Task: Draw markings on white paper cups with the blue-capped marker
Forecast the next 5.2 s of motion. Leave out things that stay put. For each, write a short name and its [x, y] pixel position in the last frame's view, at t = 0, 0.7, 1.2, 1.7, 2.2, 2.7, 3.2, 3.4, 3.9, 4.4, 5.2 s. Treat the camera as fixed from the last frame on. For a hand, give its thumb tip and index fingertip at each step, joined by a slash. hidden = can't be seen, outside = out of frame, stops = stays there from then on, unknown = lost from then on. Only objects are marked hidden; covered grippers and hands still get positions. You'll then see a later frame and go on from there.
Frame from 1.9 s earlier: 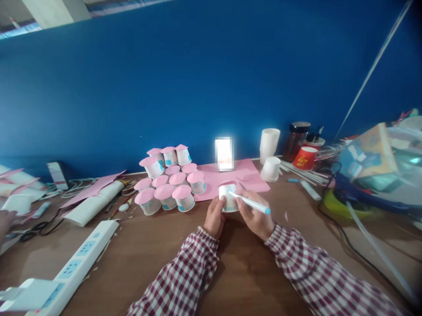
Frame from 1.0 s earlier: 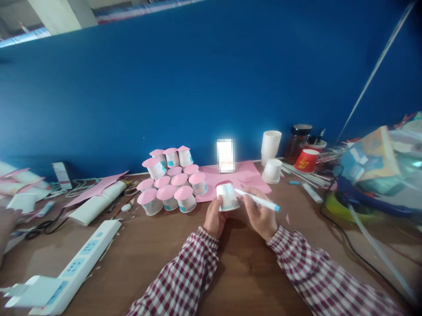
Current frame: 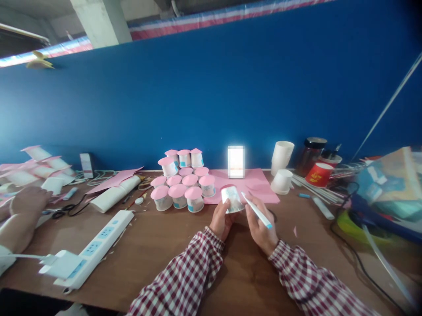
left hand: [229, 199]/[236, 195] [235, 203]/[239, 198] stops

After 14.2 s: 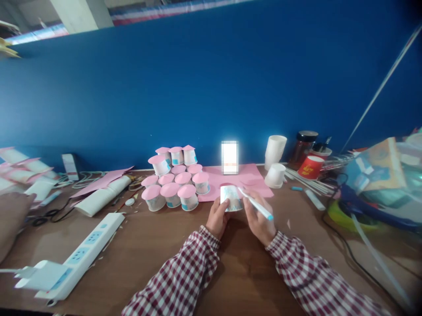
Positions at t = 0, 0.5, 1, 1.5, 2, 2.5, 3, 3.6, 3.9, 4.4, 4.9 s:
right hand: [246, 200]/[243, 192] [241, 203]/[238, 195] [240, 205]/[237, 199] stops

